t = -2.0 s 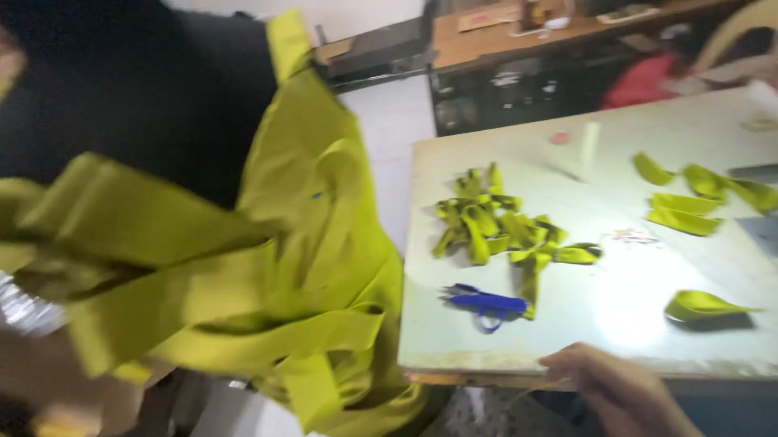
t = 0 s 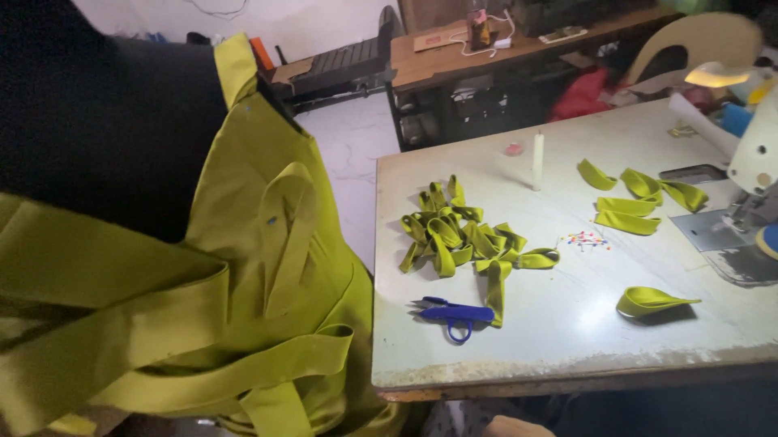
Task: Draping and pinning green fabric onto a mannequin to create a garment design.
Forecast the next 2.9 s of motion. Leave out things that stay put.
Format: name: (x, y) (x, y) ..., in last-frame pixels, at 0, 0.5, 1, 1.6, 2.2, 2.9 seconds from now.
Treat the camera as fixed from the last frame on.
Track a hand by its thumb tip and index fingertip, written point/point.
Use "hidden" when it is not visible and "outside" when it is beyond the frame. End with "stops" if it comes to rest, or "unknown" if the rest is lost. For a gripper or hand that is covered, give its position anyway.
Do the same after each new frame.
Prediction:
blue thread snips: (455, 312) (455, 312) (443, 309) (495, 350) (491, 359) (501, 327)

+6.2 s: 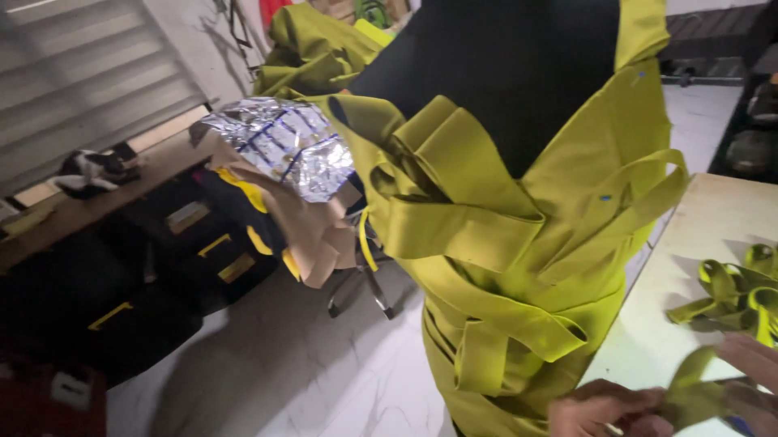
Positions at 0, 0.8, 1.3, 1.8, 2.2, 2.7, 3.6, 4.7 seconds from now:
small green fabric loop bow: (695, 388) (549, 235) (548, 235) (545, 229) stops
left hand: (668, 417)/(662, 394) (528, 271)/(523, 270) (529, 272)/(529, 273) (525, 267)/(525, 273) (522, 266)/(522, 269) (523, 271)/(519, 269) (505, 289)/(512, 279) (516, 274)/(522, 270)
right hand: (735, 394)/(726, 348) (617, 310)/(606, 299) (584, 298)/(560, 269) (595, 289)/(549, 259) (592, 292)/(545, 258) (585, 289)/(544, 257) stops

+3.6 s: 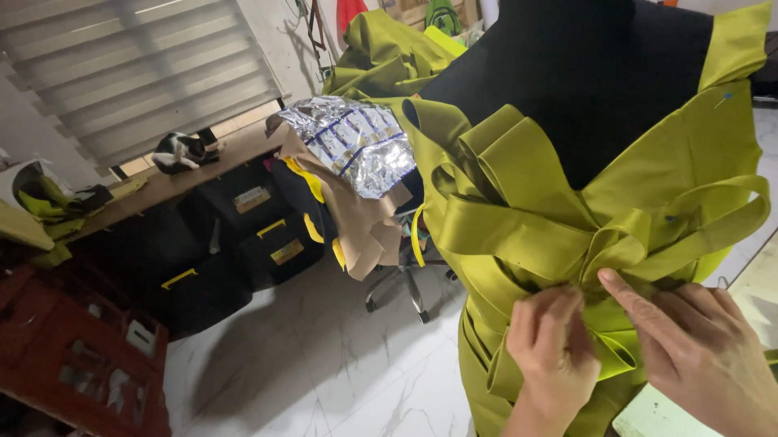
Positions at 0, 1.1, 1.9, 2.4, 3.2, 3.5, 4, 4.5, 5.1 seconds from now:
small green fabric loop bow: (614, 245) (612, 243) (617, 234) (617, 232) (623, 230) (622, 229) (616, 235) (619, 240) (610, 239)
left hand: (566, 301)/(576, 290) (580, 286)/(588, 283) (582, 290)/(588, 278) (572, 296)/(588, 280) (567, 260)/(582, 227) (567, 253)/(582, 236) (565, 297)/(581, 299) (567, 302)/(588, 288) (583, 297)/(584, 304)
right hand: (652, 316)/(612, 275) (648, 316)/(608, 273) (649, 278)/(612, 253) (649, 275)/(610, 251) (651, 273)/(603, 262) (653, 272)/(601, 259) (648, 287)/(618, 284) (634, 298)/(604, 259) (615, 294)/(595, 260)

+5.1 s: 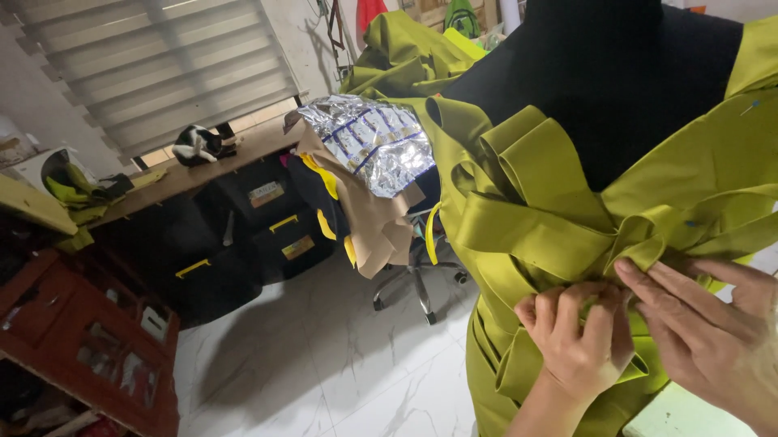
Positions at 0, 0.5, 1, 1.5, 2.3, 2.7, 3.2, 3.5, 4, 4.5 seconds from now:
left hand: (611, 299)/(612, 305) (623, 289)/(619, 274) (620, 286)/(619, 276) (608, 302)/(620, 274) (589, 320)/(609, 298) (597, 330)/(618, 296) (598, 315)/(618, 291) (592, 301)/(614, 283) (608, 303)/(633, 286) (628, 294)/(633, 282)
right hand: (643, 298)/(625, 263) (671, 289)/(650, 270) (666, 284)/(646, 268) (671, 296)/(642, 267) (692, 299)/(644, 271) (700, 288)/(640, 267) (696, 281)/(642, 263) (691, 286)/(643, 269) (699, 287)/(643, 266) (683, 284)/(643, 267)

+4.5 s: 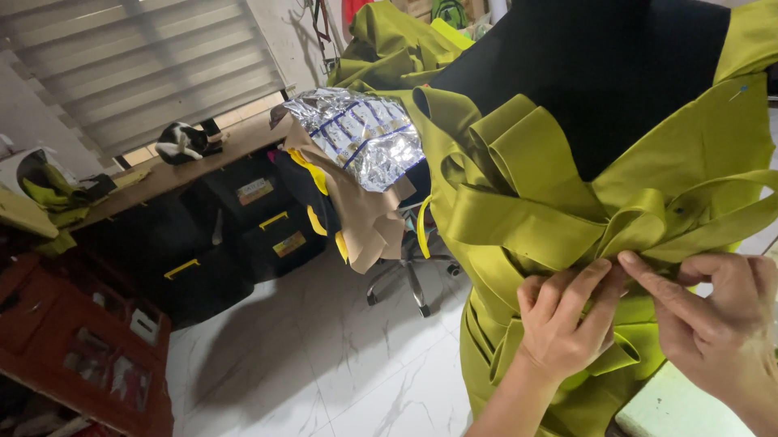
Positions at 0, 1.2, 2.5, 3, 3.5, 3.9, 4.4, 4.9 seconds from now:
left hand: (617, 284)/(621, 272) (609, 269)/(622, 267) (608, 272)/(610, 268) (600, 276)/(607, 271) (606, 271)/(606, 279) (605, 277)/(614, 271) (601, 279)/(613, 270) (599, 277)/(605, 270)
right hand: (670, 273)/(631, 257) (684, 274)/(625, 256) (652, 291)/(649, 290) (656, 295)/(663, 300) (659, 292)/(666, 313) (653, 297)/(659, 317) (638, 285)/(636, 300) (631, 273)/(636, 272)

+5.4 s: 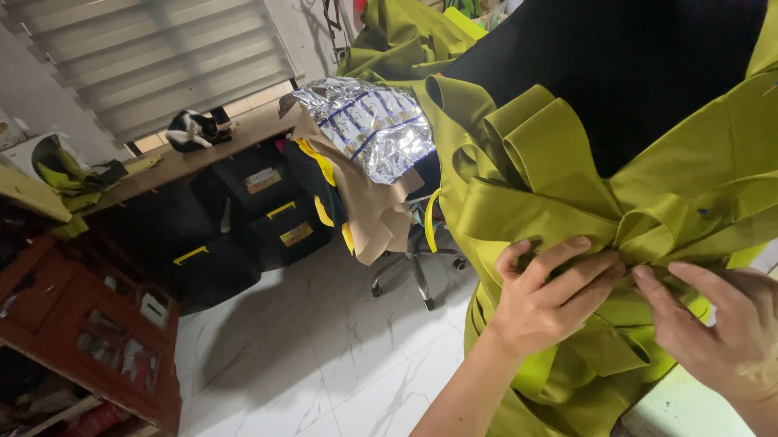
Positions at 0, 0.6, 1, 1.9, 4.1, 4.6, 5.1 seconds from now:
small green fabric loop bow: (652, 229) (650, 228) (655, 217) (645, 216) (677, 232) (658, 210) (646, 210)
left hand: (612, 275)/(621, 269) (617, 278)/(622, 272) (620, 272)/(631, 263) (597, 252)/(607, 226) (633, 304)/(649, 288) (634, 299)/(650, 286) (635, 297)/(651, 285)
right hand: (645, 268)/(646, 268) (657, 279)/(634, 281) (673, 287)/(636, 281) (684, 293)/(629, 272) unknown

